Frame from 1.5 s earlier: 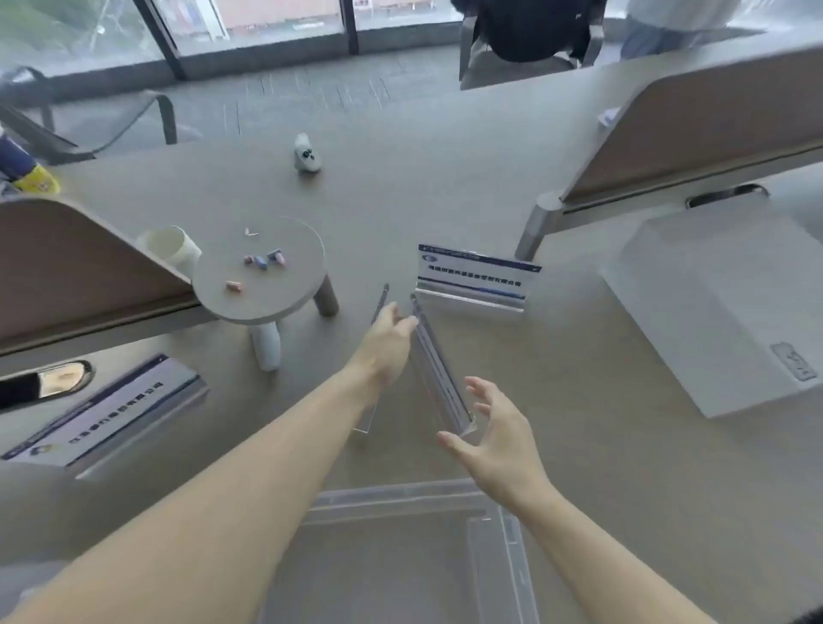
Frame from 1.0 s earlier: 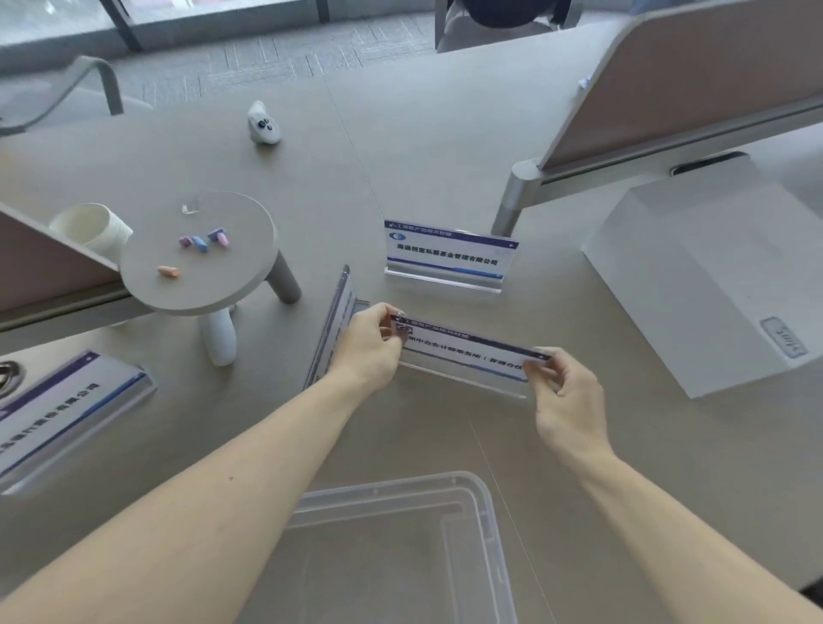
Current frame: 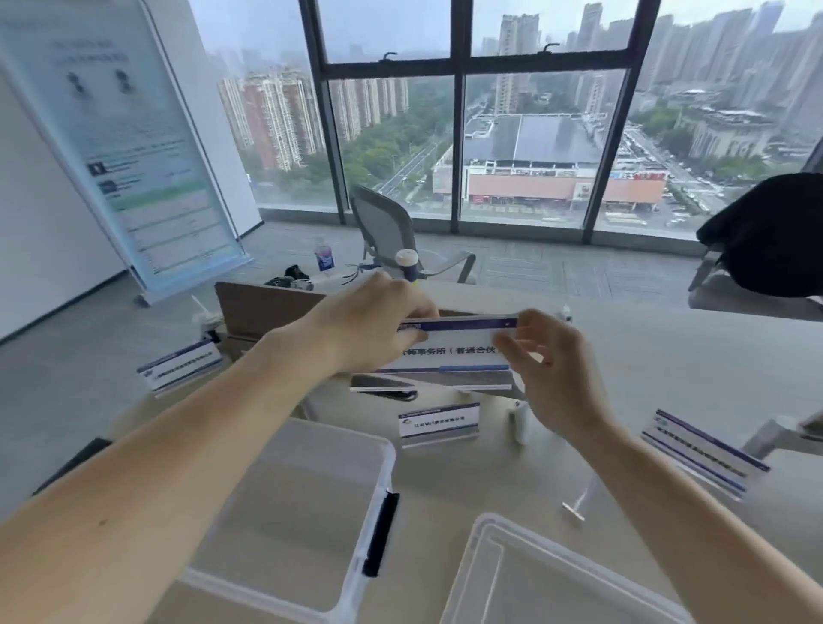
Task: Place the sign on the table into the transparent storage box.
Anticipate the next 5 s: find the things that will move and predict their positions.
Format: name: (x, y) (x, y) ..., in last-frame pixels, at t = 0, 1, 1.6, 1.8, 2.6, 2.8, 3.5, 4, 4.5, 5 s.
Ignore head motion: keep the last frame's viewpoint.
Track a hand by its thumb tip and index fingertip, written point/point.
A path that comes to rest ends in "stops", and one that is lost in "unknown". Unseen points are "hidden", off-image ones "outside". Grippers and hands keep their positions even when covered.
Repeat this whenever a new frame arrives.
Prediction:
acrylic name sign with purple stripe: (444, 352) (211, 460) (239, 461) (237, 462) (233, 463) (235, 462) hidden hidden hidden hidden
left hand: (427, 335)/(439, 319) (196, 453)/(190, 462) (209, 490)/(223, 483) (206, 493)/(220, 486) (203, 490)/(217, 482) (204, 493)/(217, 483) (330, 292)/(343, 322) (593, 369)/(593, 396) (685, 411)/(687, 431) (670, 424)/(670, 421)
right hand: (494, 334)/(507, 348) (245, 461)/(261, 457) (250, 495)/(269, 485) (250, 495)/(261, 488) (243, 501)/(244, 493) (240, 498)/(246, 488) (406, 377)/(401, 382) outside outside (750, 473)/(768, 476)

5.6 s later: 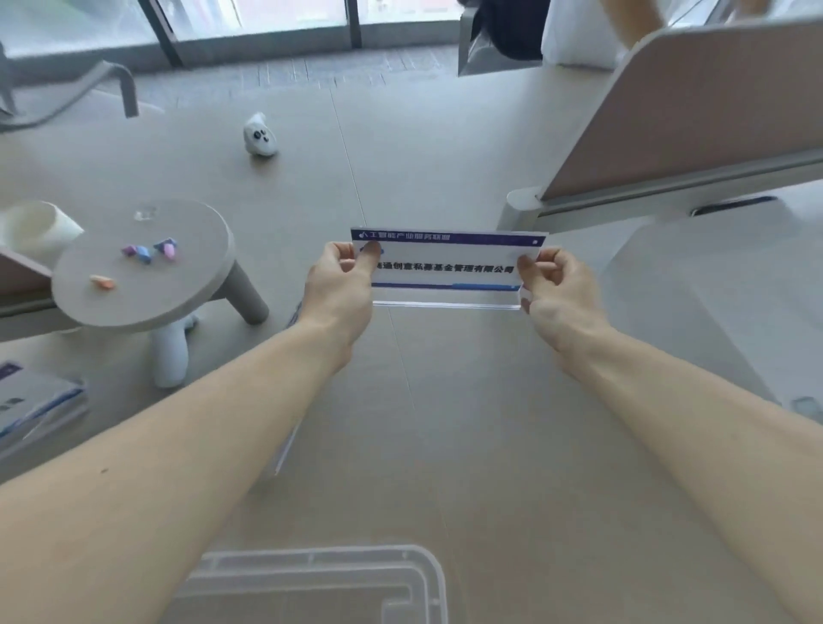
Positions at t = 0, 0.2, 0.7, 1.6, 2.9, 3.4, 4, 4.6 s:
acrylic name sign with blue round logo: (446, 268) (434, 208) hidden hidden outside outside outside outside
left hand: (370, 236)/(365, 253) (298, 143)/(310, 191) unknown
right hand: (519, 247)/(521, 263) (574, 159)/(571, 194) unknown

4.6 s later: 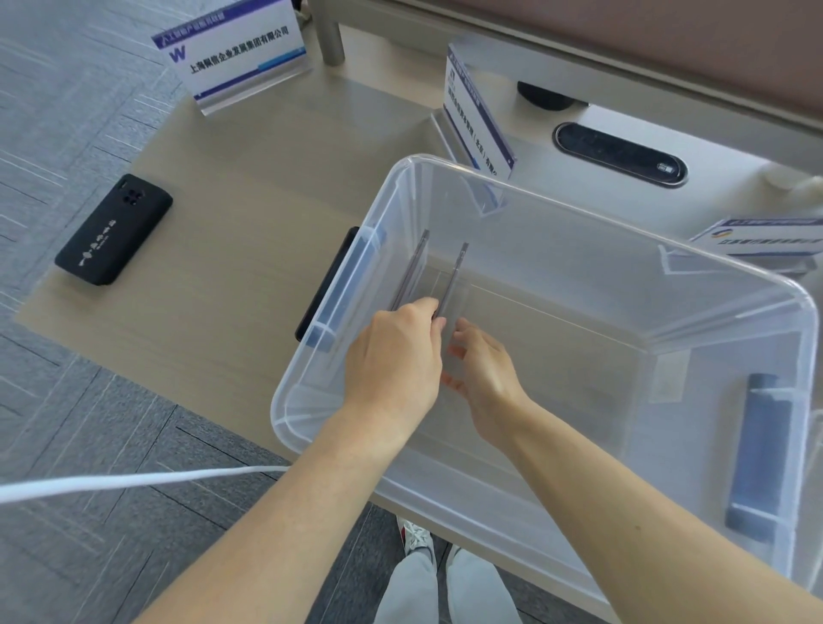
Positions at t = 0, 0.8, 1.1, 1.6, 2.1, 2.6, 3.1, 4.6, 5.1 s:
acrylic name sign with blue round logo: (449, 293) (439, 335) stops
left hand: (438, 309)/(429, 338) (474, 264)/(449, 225) outside unknown
right hand: (459, 335)/(458, 318) (497, 288)/(519, 261) outside unknown

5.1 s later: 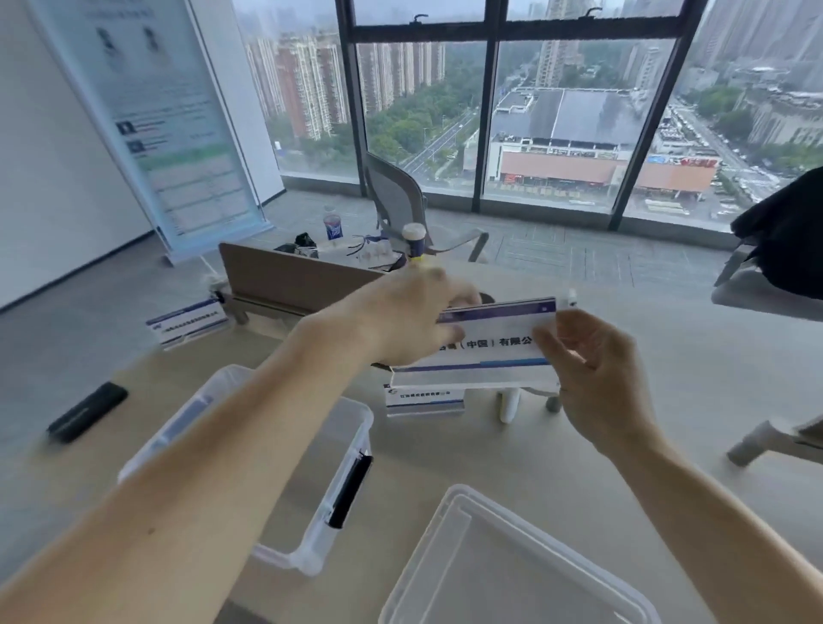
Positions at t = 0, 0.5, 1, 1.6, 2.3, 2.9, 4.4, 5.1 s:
acrylic name sign with KPMG logo: (476, 345) (259, 343) (241, 406) (266, 456) (280, 446) (279, 449) (266, 459) (266, 459)
left hand: (466, 328)/(480, 303) (211, 327)/(224, 322) (204, 383)/(191, 401) (243, 440)/(221, 451) (243, 448)/(240, 448) (244, 447)/(236, 449) (369, 332)/(366, 337) (395, 380)/(401, 380)
right hand: (535, 329)/(527, 335) (265, 323)/(276, 325) (256, 397)/(252, 397) (269, 452)/(258, 450) (264, 455)/(260, 455) (266, 459)/(264, 455) (467, 351)/(466, 353) (457, 398)/(471, 393)

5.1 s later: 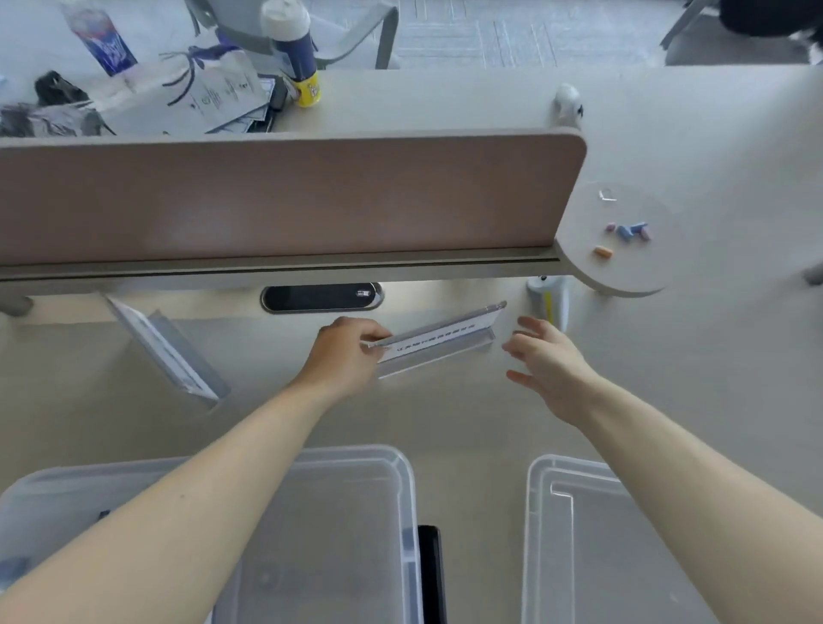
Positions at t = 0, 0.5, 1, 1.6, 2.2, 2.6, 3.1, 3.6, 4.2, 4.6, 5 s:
acrylic name sign with Jiangsu Bank logo: (435, 340) (431, 325) (450, 203) hidden hidden outside outside (248, 566) (248, 556) (253, 547) (248, 543)
left hand: (384, 347)/(394, 343) (379, 316)/(377, 315) (342, 177)/(354, 170) unknown
right hand: (505, 345)/(513, 321) (490, 316)/(490, 317) (578, 169)/(573, 187) unknown

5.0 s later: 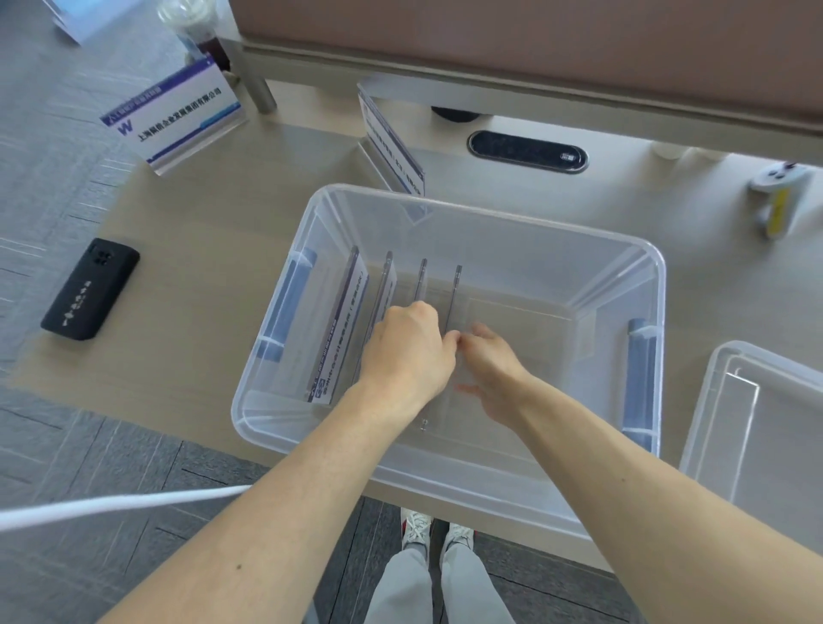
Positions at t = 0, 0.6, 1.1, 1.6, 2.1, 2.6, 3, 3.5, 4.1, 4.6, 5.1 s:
acrylic name sign with dark square logo: (391, 145) (391, 145) (391, 145) (391, 145) (390, 151) (391, 158) (364, 38) hidden hidden hidden (591, 265)
left hand: (455, 323)/(433, 338) outside outside (306, 20)/(306, 47) (377, 94)/(376, 112) (348, 151)/(347, 150) (307, 28)/(305, 22) unknown
right hand: (454, 340)/(475, 321) outside outside (453, 82)/(487, 90) (402, 193)/(421, 172) (441, 169)/(438, 163) (437, 43)/(444, 67) unknown

